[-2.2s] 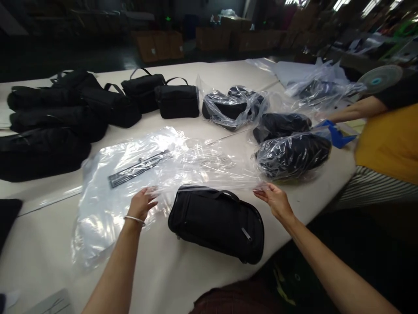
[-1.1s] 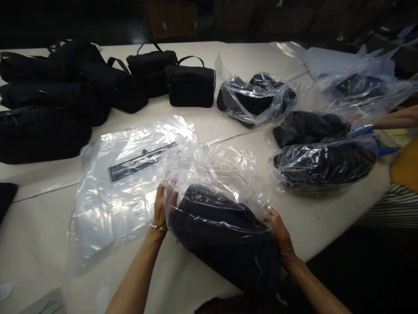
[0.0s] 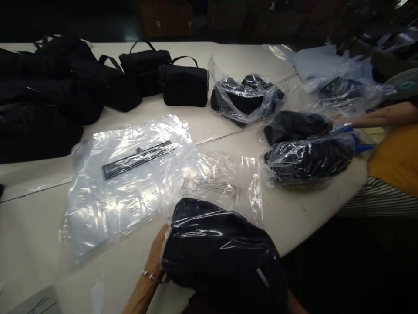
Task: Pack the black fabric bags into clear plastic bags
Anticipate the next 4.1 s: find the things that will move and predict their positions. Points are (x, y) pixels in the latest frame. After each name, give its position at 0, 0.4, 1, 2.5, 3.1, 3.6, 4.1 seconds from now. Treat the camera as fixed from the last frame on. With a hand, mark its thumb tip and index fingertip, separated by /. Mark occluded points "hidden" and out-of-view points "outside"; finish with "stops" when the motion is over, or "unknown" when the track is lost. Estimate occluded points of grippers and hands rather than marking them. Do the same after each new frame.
black fabric bag: (218, 258) (218, 268) (210, 262) (211, 232) (223, 281) (227, 279) (238, 313)
clear plastic bag: (212, 227) (211, 237) (205, 248) (212, 232) (223, 282) (247, 308) outside

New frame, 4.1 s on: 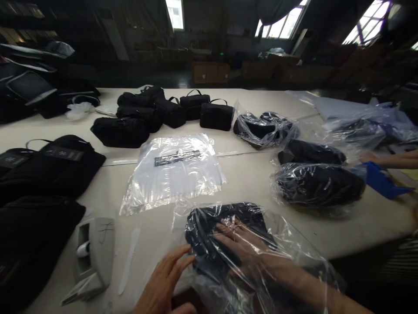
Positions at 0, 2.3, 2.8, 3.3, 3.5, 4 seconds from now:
black fabric bag: (229, 240) (193, 225) (195, 226) (197, 227) stops
clear plastic bag: (235, 253) (201, 242) (204, 239) (183, 251) (187, 247) (196, 242)
left hand: (195, 297)/(199, 259) (219, 225)/(225, 211) unknown
right hand: (232, 268)/(217, 233) outside outside outside (199, 297)/(206, 286) (210, 274)/(211, 274)

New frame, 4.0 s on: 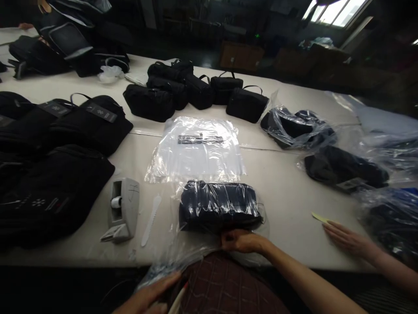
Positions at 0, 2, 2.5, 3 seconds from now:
black fabric bag: (219, 208) (231, 226) (226, 228) (236, 211)
clear plastic bag: (214, 220) (228, 225) (225, 228) (234, 223)
right hand: (225, 250)/(226, 250) (251, 205)/(251, 201) (253, 246)/(255, 215) (267, 246)/(278, 223)

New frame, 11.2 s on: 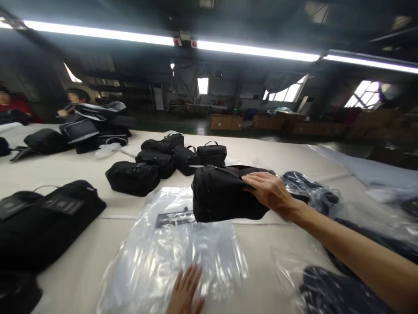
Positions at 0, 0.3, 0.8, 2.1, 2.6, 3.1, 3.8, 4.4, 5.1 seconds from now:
black fabric bag: (232, 194) outside outside outside outside outside outside outside outside
left hand: (204, 295)/(204, 272) outside/(147, 299) outside outside outside outside unknown
right hand: (246, 188)/(240, 181) outside outside outside outside outside outside outside outside

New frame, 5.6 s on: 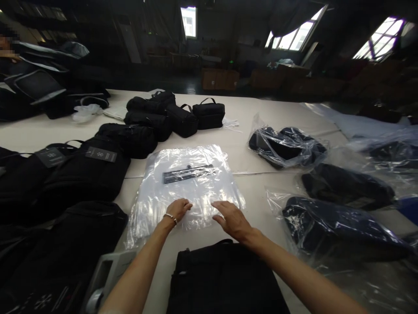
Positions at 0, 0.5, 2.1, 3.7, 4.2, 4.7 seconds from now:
black fabric bag: (225, 281) (225, 281) (225, 281) hidden hidden (246, 272)
clear plastic bag: (186, 189) (186, 189) (210, 207) hidden hidden (228, 260)
left hand: (192, 204)/(189, 208) (193, 195)/(191, 198) (176, 232)/(174, 239) unknown
right hand: (215, 218)/(210, 205) (202, 201)/(206, 197) (258, 224)/(266, 229) unknown

